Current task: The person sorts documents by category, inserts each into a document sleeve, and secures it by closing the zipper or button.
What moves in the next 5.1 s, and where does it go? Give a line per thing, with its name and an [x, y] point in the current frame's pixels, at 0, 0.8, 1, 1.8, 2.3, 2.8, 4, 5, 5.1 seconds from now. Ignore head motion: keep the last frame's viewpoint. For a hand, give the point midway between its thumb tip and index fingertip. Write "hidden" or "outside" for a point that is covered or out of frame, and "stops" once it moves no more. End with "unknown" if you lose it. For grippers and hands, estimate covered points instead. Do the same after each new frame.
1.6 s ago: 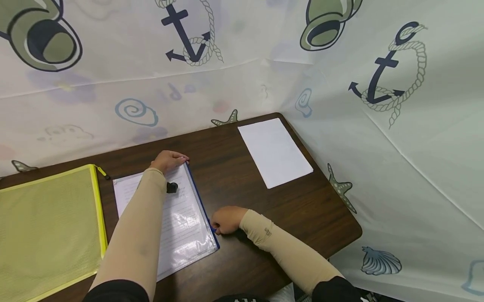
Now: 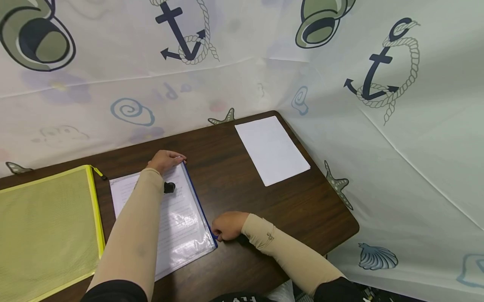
clear document sleeve with blue zipper: [166, 221] [166, 220] [166, 221] [165, 221] [164, 221] [164, 221] [152, 229] [166, 232] [167, 233]
left hand: [178, 158] [179, 158] [178, 158] [178, 157] [178, 158] [178, 157] [91, 176] [84, 211] [84, 211]
right hand: [215, 238] [220, 244] [220, 244] [223, 255] [223, 256] [207, 239] [189, 238] [192, 231] [193, 227]

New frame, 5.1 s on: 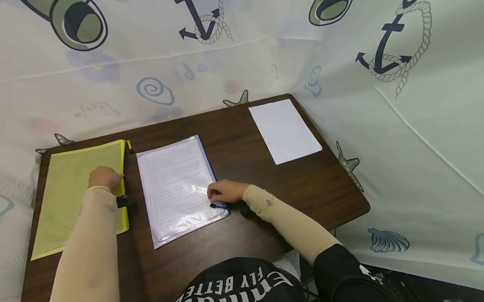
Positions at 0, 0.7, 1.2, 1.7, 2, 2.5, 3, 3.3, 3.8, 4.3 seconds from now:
clear document sleeve with blue zipper: [180, 190] [153, 183] stops
yellow mesh zipper sleeve: [81, 197] [79, 192] [76, 191] [76, 194] [76, 195] [78, 195] [76, 183] [82, 180] [82, 178] [86, 182]
white paper sheet: [284, 130] [281, 131] [282, 131] [282, 130] [280, 129] [261, 127] [253, 125] [245, 125] [243, 125] [235, 128]
left hand: [113, 180] [112, 179] [103, 172] [97, 172] [98, 174] [100, 173] [98, 162] [103, 158] stops
right hand: [206, 199] [297, 133] [300, 138] [303, 138] [299, 138] [280, 139] [272, 138] [264, 137] [262, 138] [255, 139]

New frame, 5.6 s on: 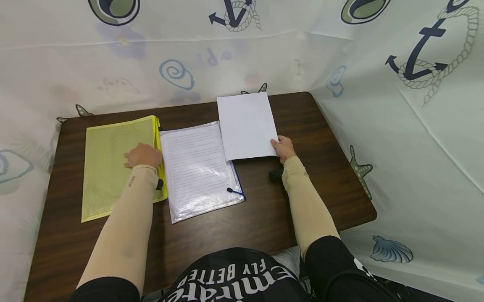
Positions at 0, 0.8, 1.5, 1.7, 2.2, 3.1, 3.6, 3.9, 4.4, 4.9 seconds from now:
yellow mesh zipper sleeve: [123, 167] [129, 167] [137, 166] [139, 165] [141, 164] stops
white paper sheet: [247, 127] [241, 130] [232, 132] [229, 134] [220, 139] [211, 138] [211, 136] [206, 137] [211, 136] [207, 140]
left hand: [140, 149] [147, 153] [153, 152] [155, 150] [158, 150] stops
right hand: [264, 139] [258, 140] [250, 142] [248, 143] [241, 145] [234, 142] [234, 141] [229, 142] [235, 142] [230, 143]

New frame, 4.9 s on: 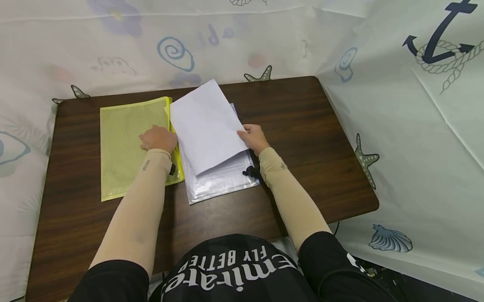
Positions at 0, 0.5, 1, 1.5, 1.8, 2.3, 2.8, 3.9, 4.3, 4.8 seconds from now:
white paper sheet: [206, 127] [200, 123] [194, 136] [192, 136] [188, 136] [185, 137] [181, 139] [178, 140] stops
left hand: [156, 134] [163, 143] [165, 140] [161, 133] [164, 133] stops
right hand: [231, 130] [223, 132] [215, 144] [215, 137] [210, 139] [209, 139] [206, 140] [201, 143] stops

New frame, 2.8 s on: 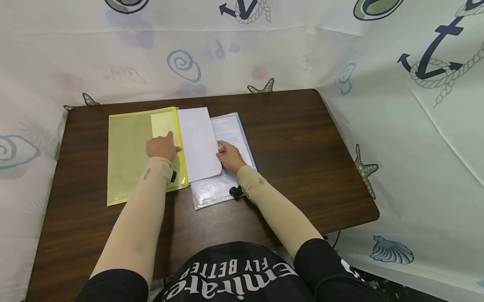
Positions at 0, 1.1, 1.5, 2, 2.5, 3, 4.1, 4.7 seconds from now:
white paper sheet: [186, 146] [183, 147] [182, 145] [180, 146] [180, 146] [178, 146] [171, 149] [170, 148]
right hand: [211, 147] [206, 150] [205, 149] [202, 150] [202, 150] [201, 150] [194, 152] [192, 152]

